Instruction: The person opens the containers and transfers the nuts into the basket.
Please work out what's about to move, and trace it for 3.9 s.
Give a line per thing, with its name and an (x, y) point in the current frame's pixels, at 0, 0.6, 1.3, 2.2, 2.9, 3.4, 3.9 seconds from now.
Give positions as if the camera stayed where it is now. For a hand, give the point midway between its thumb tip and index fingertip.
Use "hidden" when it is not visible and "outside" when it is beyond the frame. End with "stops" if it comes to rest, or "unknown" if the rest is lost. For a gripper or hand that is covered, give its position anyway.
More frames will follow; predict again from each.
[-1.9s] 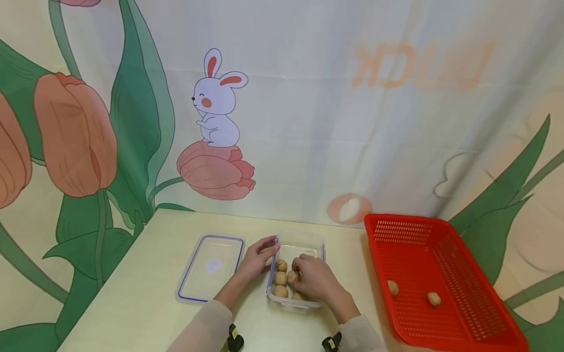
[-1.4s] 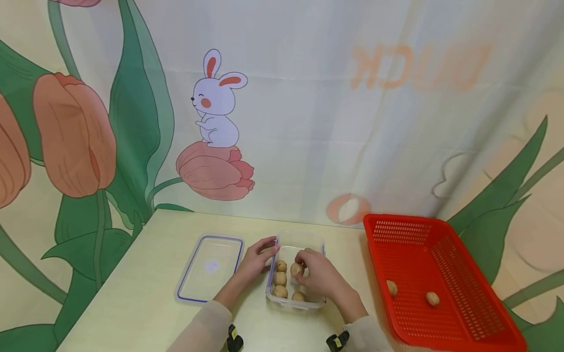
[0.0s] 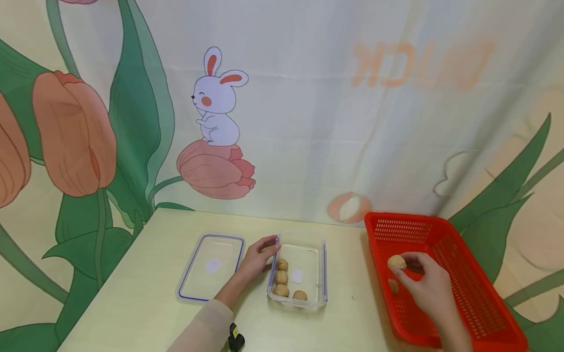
walnut: (397, 263) (392, 270) (393, 272) (390, 273) (389, 257) (389, 244) (389, 244)
right hand: (386, 254) (382, 262) (383, 264) (383, 265) (357, 248) (298, 246) (282, 251)

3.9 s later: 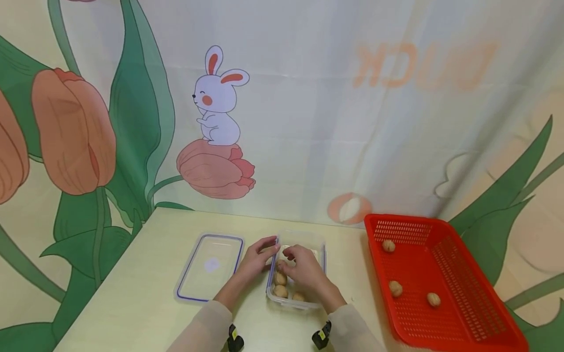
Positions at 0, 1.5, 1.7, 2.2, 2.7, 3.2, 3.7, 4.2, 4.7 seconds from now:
walnut: (281, 266) (283, 267) (286, 262) (307, 254) (353, 250) (385, 252) (388, 263) stops
right hand: (282, 252) (282, 257) (285, 254) (303, 249) (346, 244) (376, 244) (379, 253) stops

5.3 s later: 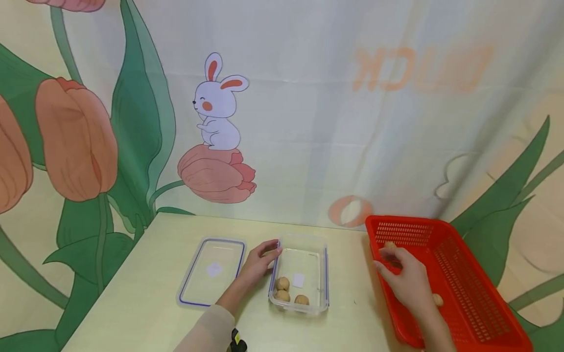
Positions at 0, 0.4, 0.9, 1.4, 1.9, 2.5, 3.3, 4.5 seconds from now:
walnut: (283, 284) (283, 284) (283, 284) (283, 282) (283, 282) (283, 281) (297, 266) (377, 255)
right hand: (369, 250) (318, 254) (282, 261) (278, 269) (277, 272) (278, 270) (293, 256) (368, 247)

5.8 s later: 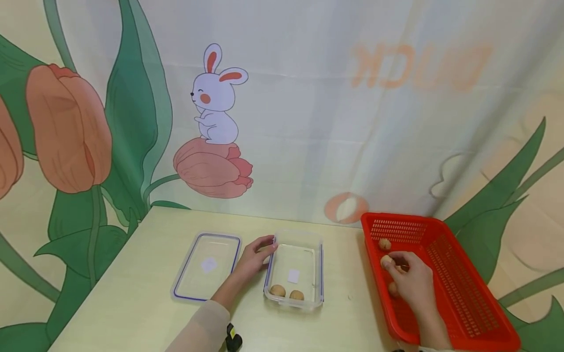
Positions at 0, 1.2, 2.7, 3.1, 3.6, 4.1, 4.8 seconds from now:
walnut: (387, 262) (394, 273) stops
walnut: (278, 291) (278, 291) (276, 290) (277, 289) (279, 285) (306, 266) (364, 252)
right hand: (378, 251) (322, 249) (276, 279) (276, 279) (278, 273) (304, 256) (359, 243)

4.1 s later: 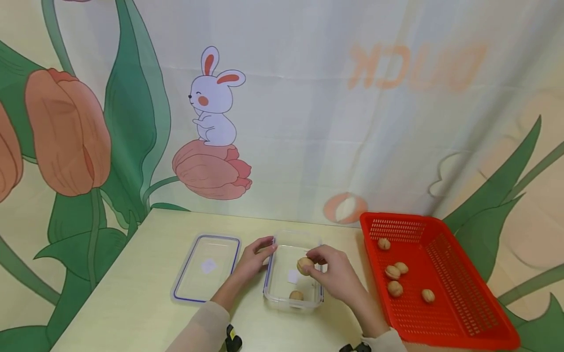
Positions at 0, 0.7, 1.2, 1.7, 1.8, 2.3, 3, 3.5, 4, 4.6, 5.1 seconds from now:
walnut: (305, 266) (362, 252) (385, 254) (397, 260) (396, 263) (392, 269) (388, 281) stops
right hand: (303, 257) (357, 242) (380, 244) (390, 249) (390, 252) (383, 257) (385, 253) (354, 247) (308, 261) (291, 279) (291, 282)

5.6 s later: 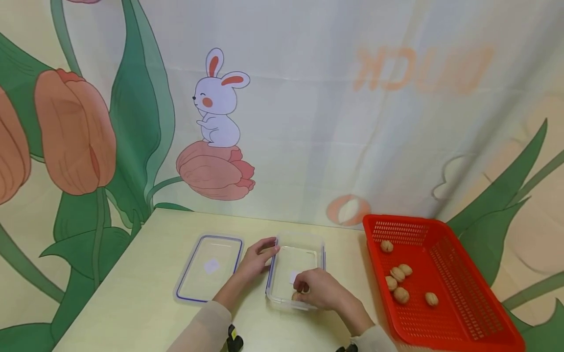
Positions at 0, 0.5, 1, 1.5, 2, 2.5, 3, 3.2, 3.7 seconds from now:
walnut: (298, 296) (297, 296) (296, 281) (326, 265) (376, 256) (391, 262) (389, 266) (389, 267) (387, 273)
right hand: (295, 285) (294, 284) (294, 270) (325, 256) (370, 247) (385, 254) stops

